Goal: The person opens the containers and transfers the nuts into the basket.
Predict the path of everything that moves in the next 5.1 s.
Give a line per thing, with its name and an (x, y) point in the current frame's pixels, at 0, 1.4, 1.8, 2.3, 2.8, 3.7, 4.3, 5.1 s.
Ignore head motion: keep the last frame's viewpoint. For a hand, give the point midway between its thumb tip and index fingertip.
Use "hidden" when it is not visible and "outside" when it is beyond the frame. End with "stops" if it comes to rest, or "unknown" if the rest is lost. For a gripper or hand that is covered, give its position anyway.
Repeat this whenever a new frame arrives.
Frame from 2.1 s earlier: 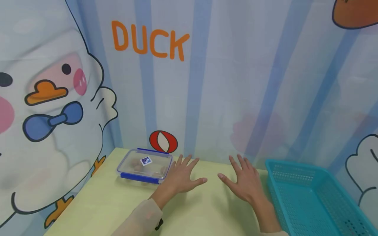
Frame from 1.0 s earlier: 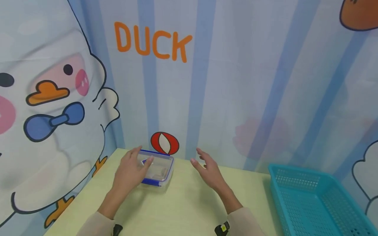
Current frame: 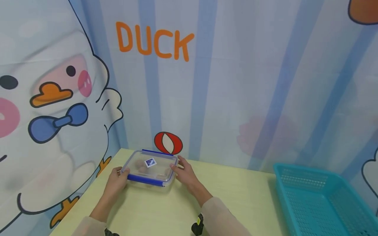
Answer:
clear plastic container with blue latches: (149, 173) (199, 182) (205, 190) (204, 190) (207, 192) (211, 198) stops
clear lid with blue seal: (149, 165) (198, 175) (204, 183) (204, 184) (206, 185) (211, 193) stops
left hand: (129, 164) (176, 159) (183, 162) (180, 169) (187, 168) (194, 175) stops
right hand: (176, 156) (223, 175) (228, 182) (215, 167) (218, 173) (223, 180) stops

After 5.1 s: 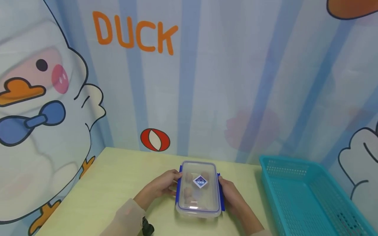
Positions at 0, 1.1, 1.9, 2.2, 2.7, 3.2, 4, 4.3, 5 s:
clear lid with blue seal: (199, 187) (199, 187) (198, 187) (199, 184) (188, 171) (180, 147) (161, 162) (147, 170) (135, 181)
left hand: (183, 171) (182, 172) (182, 175) (182, 171) (172, 158) (159, 139) (144, 149) (134, 156) (124, 167)
right hand: (214, 173) (215, 178) (214, 180) (214, 179) (205, 167) (196, 153) (183, 159) (170, 166) (156, 176)

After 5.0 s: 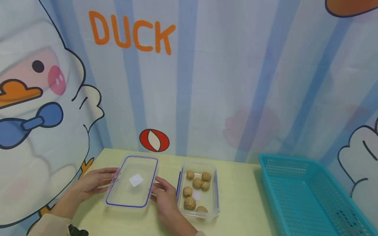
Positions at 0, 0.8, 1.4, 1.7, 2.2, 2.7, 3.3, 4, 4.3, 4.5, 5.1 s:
clear lid with blue seal: (133, 182) (137, 189) stops
walnut: (190, 175) (190, 175) (190, 175) (190, 175) (190, 175) (190, 175) (193, 175) (194, 175) (194, 174) (194, 175) (203, 169)
left hand: (123, 168) (127, 174) (135, 169) (157, 164) (183, 166) (186, 167) stops
right hand: (155, 177) (159, 185) (156, 179) (174, 173) (191, 164) (192, 167) (192, 170) (192, 170) (192, 170) (192, 170) (200, 165)

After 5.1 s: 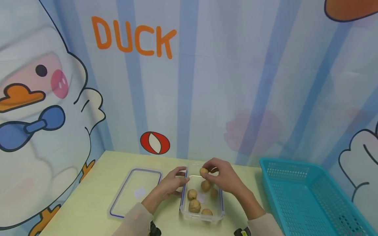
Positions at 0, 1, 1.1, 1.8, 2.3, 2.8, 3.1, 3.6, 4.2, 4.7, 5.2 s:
walnut: (204, 172) (279, 185) (280, 188) (307, 196) stops
large walnut: (194, 206) (194, 206) (194, 206) (194, 206) (194, 206) (194, 205) (194, 205) (224, 189) (285, 194) (284, 205) (290, 202)
right hand: (201, 168) (269, 178) (271, 180) (272, 183) (219, 186) (192, 196) (192, 198) (220, 183) (275, 186) (275, 196) (262, 186)

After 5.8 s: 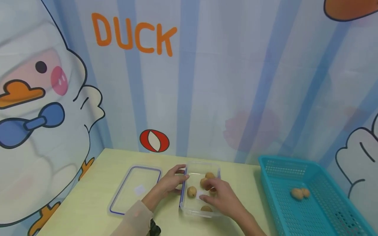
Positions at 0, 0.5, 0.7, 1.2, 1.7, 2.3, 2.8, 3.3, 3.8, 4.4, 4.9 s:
walnut: (191, 192) (189, 193) (188, 195) (200, 191) (244, 190) (281, 194) (280, 199) (285, 216) stops
right hand: (199, 185) (190, 188) (189, 188) (197, 186) (238, 185) (272, 186) (269, 191) (270, 187) (216, 187) (200, 199) (202, 201)

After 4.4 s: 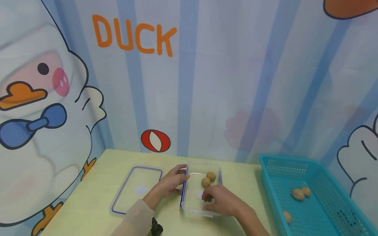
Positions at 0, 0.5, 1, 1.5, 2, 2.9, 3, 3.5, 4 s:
walnut: (207, 210) (207, 206) (204, 205) (202, 201) (211, 192) (272, 185) (276, 185) (281, 191) (280, 201)
right hand: (202, 198) (203, 200) (200, 196) (199, 192) (208, 183) (264, 176) (268, 176) (270, 181) (269, 182)

